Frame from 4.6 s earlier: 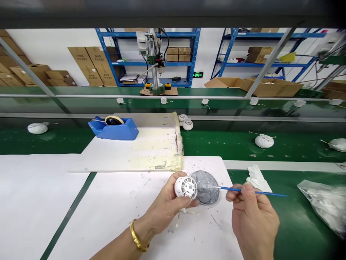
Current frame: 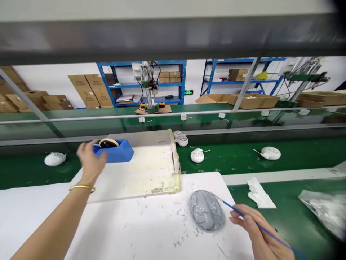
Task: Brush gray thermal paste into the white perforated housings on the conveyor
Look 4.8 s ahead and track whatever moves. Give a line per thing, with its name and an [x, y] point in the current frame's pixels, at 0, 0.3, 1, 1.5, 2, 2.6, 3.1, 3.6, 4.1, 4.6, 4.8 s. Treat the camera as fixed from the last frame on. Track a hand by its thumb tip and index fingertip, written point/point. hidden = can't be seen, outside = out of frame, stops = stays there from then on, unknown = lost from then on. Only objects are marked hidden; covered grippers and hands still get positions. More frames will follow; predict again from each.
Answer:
thin blue paintbrush: [257, 225] [253, 213] [240, 206] [246, 206] [246, 210] [250, 209] [239, 218] [235, 223] [242, 226] [244, 221] [237, 211]
white perforated housing: [197, 156] [197, 156] [183, 158] [165, 198] [167, 208] [173, 210] [180, 216] [180, 219] [180, 220] [175, 223] [172, 222]
left hand: [108, 151]/[101, 142] [189, 164]/[202, 158] [183, 157]/[183, 149] [161, 191]/[166, 183] [166, 203]/[167, 187] [172, 199]/[175, 195] [190, 224]/[185, 199] [194, 230]/[189, 201] [194, 230]/[188, 201] [190, 224]/[186, 202] [183, 212]/[183, 200]
right hand: [242, 216]/[236, 210] [239, 207]/[237, 206] [232, 203]/[228, 202] [238, 201]/[237, 201] [240, 206]/[240, 208] [245, 205]/[244, 207] [238, 212]/[234, 214] [225, 220]/[224, 219] [227, 224]/[226, 223] [239, 217]/[236, 217] [237, 204]/[235, 213]

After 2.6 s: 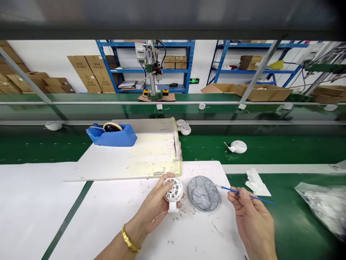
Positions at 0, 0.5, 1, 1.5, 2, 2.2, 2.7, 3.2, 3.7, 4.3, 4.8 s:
thin blue paintbrush: [245, 194] [235, 200] [230, 204] [237, 206] [240, 203] [233, 194] [247, 195] [252, 197] [240, 193] [236, 190] [238, 192]
white perforated housing: [173, 190] [180, 195] [180, 197] [180, 198] [175, 199] [173, 199] [154, 184] [72, 149] [74, 122] stops
white perforated housing: [238, 147] [238, 147] [238, 147] [238, 147] [238, 147] [238, 147] [238, 147] [238, 147] [194, 144] [192, 139] [170, 184]
left hand: [173, 181]/[175, 178] [189, 203]/[185, 182] [192, 208]/[188, 184] [192, 207]/[187, 184] [189, 202]/[186, 184] [182, 192]/[183, 182] [161, 173]/[161, 168] [86, 138]/[69, 130] [189, 158]/[199, 149] [190, 141]/[191, 133] [164, 180]/[167, 172]
right hand: [241, 190]/[239, 192] [235, 195]/[230, 197] [221, 201]/[220, 201] [223, 204]/[222, 203] [236, 199]/[232, 199] [235, 188]/[231, 196] [251, 191]/[248, 193] [244, 192]/[242, 192] [233, 191]/[231, 190] [236, 187]/[233, 187] [235, 188]/[233, 189]

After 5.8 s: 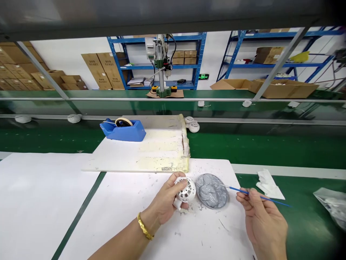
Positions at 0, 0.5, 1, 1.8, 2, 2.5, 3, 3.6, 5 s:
thin blue paintbrush: [256, 196] [256, 195] [258, 194] [244, 203] [254, 206] [264, 214] [224, 204] [225, 200] hidden
white perforated housing: [185, 189] [186, 188] [192, 189] [192, 191] [192, 191] [188, 187] [198, 185] [199, 186] [52, 142]
left hand: [187, 180]/[185, 179] [189, 191]/[188, 175] [198, 200]/[193, 176] [203, 206]/[197, 179] [203, 205]/[197, 178] [202, 202]/[191, 172] [204, 194]/[195, 171] [208, 203]/[197, 174] [85, 140]/[73, 133]
right hand: [250, 190]/[249, 193] [252, 188]/[250, 191] [256, 188]/[253, 193] [234, 198]/[233, 198] [241, 201]/[238, 202] [262, 216]/[249, 208] [209, 197]/[214, 194] [214, 196]/[210, 192] unknown

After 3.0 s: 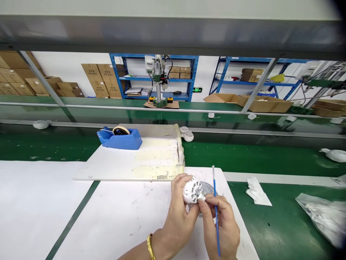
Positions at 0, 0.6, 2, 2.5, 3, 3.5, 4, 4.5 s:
thin blue paintbrush: [216, 209] [217, 205] hidden [255, 206] [241, 197] [237, 194] [243, 200] [245, 201]
white perforated housing: [192, 191] [193, 191] [41, 146] [6, 136] stops
white perforated housing: [188, 136] [188, 136] [188, 136] [188, 136] [192, 136] [169, 149] [175, 190] [174, 191]
left hand: [198, 201]/[190, 179] [202, 208]/[192, 181] [83, 147]/[71, 140] [191, 145]/[197, 138] [195, 138]/[195, 133] [168, 144]/[172, 141] [173, 184]/[174, 177] [179, 186]/[176, 182]

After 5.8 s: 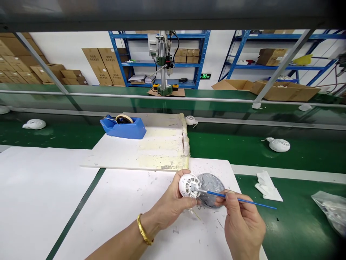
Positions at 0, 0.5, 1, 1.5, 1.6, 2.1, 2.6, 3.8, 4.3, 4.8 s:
thin blue paintbrush: [236, 199] [244, 203] [280, 215] [224, 204] [223, 202] [225, 199] [228, 196] [221, 190] [232, 192] [242, 193]
white perforated housing: [190, 186] [188, 187] [183, 184] [198, 179] [198, 180] [200, 181] [203, 190] [198, 194] [74, 147] [86, 122]
left hand: [200, 203]/[192, 175] [198, 202]/[190, 175] [197, 197]/[184, 168] [206, 191]/[190, 167] [206, 191]/[190, 168] [208, 190]/[196, 168] [213, 208]/[204, 170] [206, 216]/[201, 181] [99, 149]/[89, 138] [170, 138]/[174, 128]
right hand: [229, 194]/[228, 195] [230, 200]/[230, 197] [276, 209]/[266, 203] [211, 192]/[214, 190] [213, 191]/[214, 189] [213, 191]/[215, 184] [218, 193]/[212, 191] [208, 191]/[208, 192] unknown

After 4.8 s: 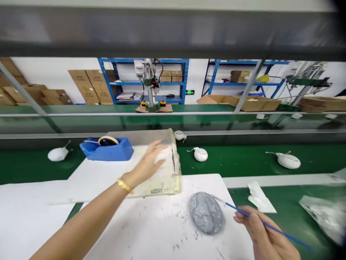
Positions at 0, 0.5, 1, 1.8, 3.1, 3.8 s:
thin blue paintbrush: [238, 214] [247, 213] [241, 208] [247, 213] [235, 229] [247, 230]
white perforated housing: [201, 155] [200, 153] [182, 169] [169, 229] [181, 232] [176, 235]
left hand: [159, 159]/[163, 147] [198, 159]/[203, 149] [162, 159]/[172, 160] [170, 204]/[175, 199] [198, 246]/[190, 208] [197, 244]/[189, 208]

